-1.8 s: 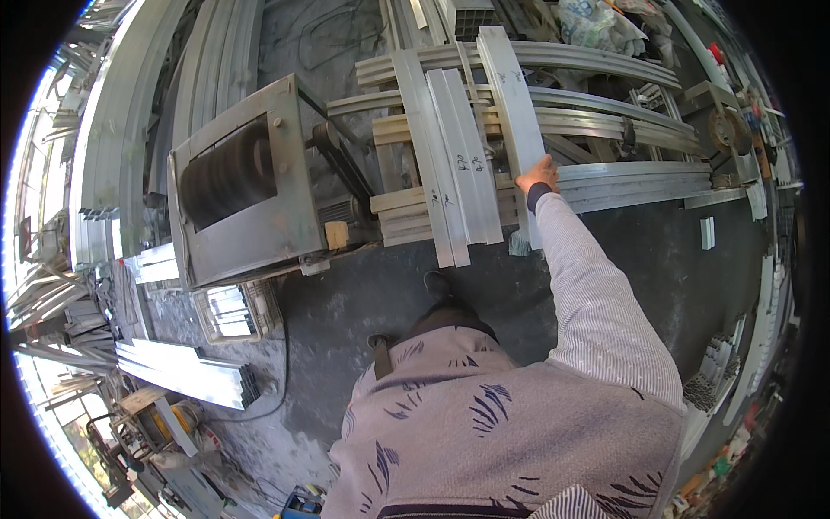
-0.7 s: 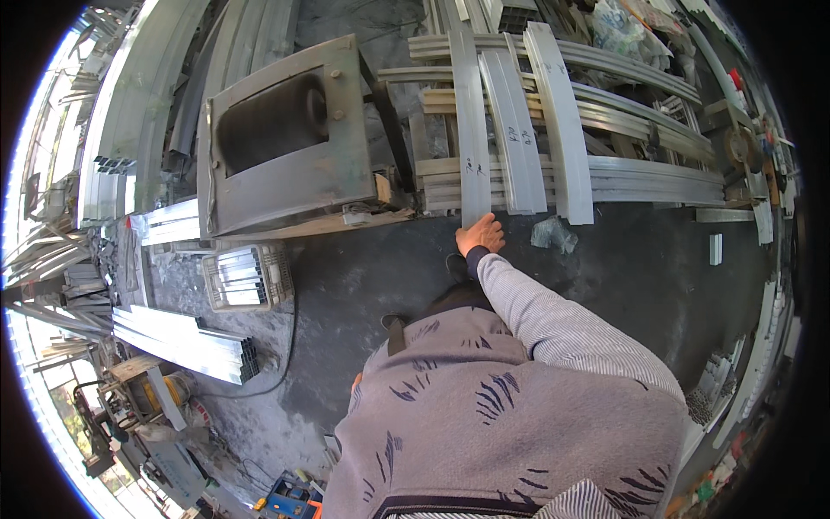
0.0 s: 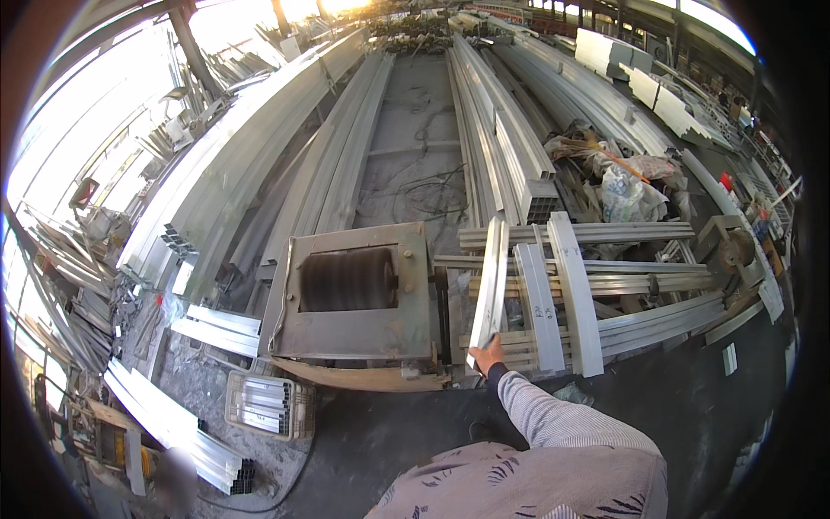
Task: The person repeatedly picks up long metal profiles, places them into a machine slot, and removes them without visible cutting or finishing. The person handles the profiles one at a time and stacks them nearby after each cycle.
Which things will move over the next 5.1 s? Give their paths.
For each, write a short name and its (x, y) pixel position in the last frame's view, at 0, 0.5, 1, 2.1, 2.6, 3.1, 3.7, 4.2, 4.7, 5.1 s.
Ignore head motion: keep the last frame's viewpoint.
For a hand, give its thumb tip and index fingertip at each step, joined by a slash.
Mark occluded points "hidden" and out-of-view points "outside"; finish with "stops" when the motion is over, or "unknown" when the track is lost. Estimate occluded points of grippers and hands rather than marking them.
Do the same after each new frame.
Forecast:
pair of marked aluminium profiles: (492, 285) (415, 230) (370, 302) (351, 285) (368, 297) (364, 342) (359, 370) (366, 282) (371, 313) (367, 353)
left hand: (388, 479)/(385, 481) (404, 395)/(404, 369) (370, 453)/(334, 430) (345, 376)/(319, 365) (363, 397)/(337, 385) (363, 451)/(336, 440) (358, 479)/(332, 471) (358, 381)/(334, 366) (364, 417)/(341, 406) (364, 460)/(340, 454)
right hand: (468, 350)/(496, 332) (414, 357)/(433, 306) (345, 378)/(337, 373) (328, 307)/(338, 275) (341, 311)/(352, 283) (336, 368)/(346, 338) (330, 409)/(337, 379) (340, 296)/(349, 269) (342, 333)/(350, 305) (336, 386)/(343, 357)

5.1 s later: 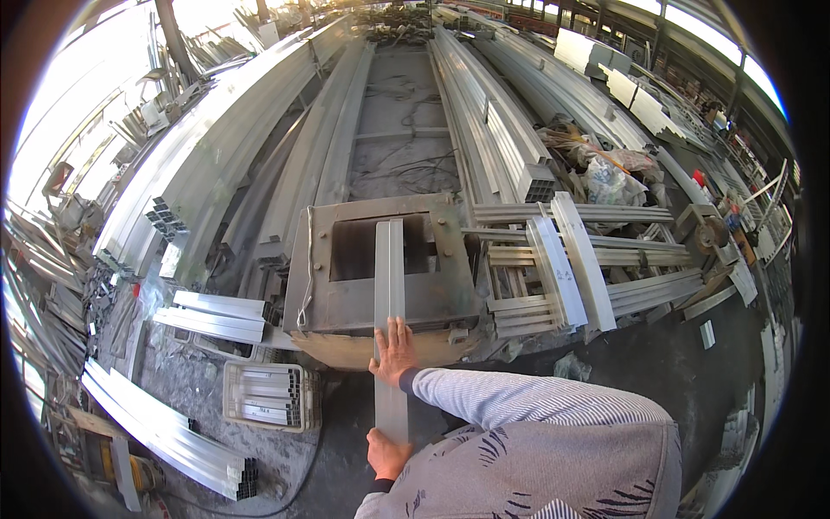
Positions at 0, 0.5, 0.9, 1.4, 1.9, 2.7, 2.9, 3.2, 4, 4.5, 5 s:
pair of marked aluminium profiles: (390, 327) (384, 335) (385, 253) (396, 253) (391, 314) (382, 362) (385, 343) (387, 287) (396, 259) (392, 300) (383, 337)
left hand: (408, 437)/(381, 434) (406, 451)/(376, 447) (401, 361)/(374, 349) (413, 356)/(383, 344) (410, 430)/(381, 421) (398, 478)/(366, 475) (403, 469)/(376, 456) (390, 398)/(407, 392) (394, 337)/(407, 338) (389, 398)/(404, 396) (379, 446)/(390, 441)
right hand: (373, 359)/(379, 328) (367, 374)/(372, 342) (369, 276)/(376, 247) (381, 271)/(387, 243) (375, 345)/(380, 313) (386, 393)/(388, 359) (383, 378)/(385, 360) (374, 314)/(395, 283) (380, 270)/(387, 243) (374, 323)/(375, 294) (364, 374)/(365, 339)

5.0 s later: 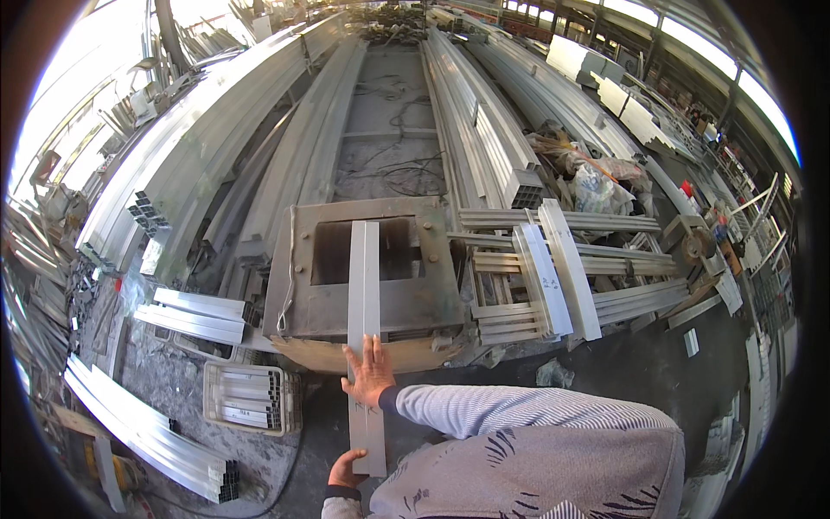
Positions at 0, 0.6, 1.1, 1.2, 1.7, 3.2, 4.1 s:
pair of marked aluminium profiles: (364, 343) (372, 261) (381, 260) (380, 270) (375, 319) (361, 393) (357, 351)
left hand: (360, 453)/(372, 447) (368, 350)/(387, 351) (374, 345)/(391, 345) (374, 360)/(392, 358) (369, 421)/(387, 418) (341, 482)/(359, 480) (373, 462)/(376, 456)
right hand: (345, 380)/(347, 345) (354, 282)/(355, 253) (363, 278)/(365, 251) (362, 290)/(364, 262) (356, 345)/(358, 314) (362, 405)/(365, 401) (348, 377)/(371, 355)

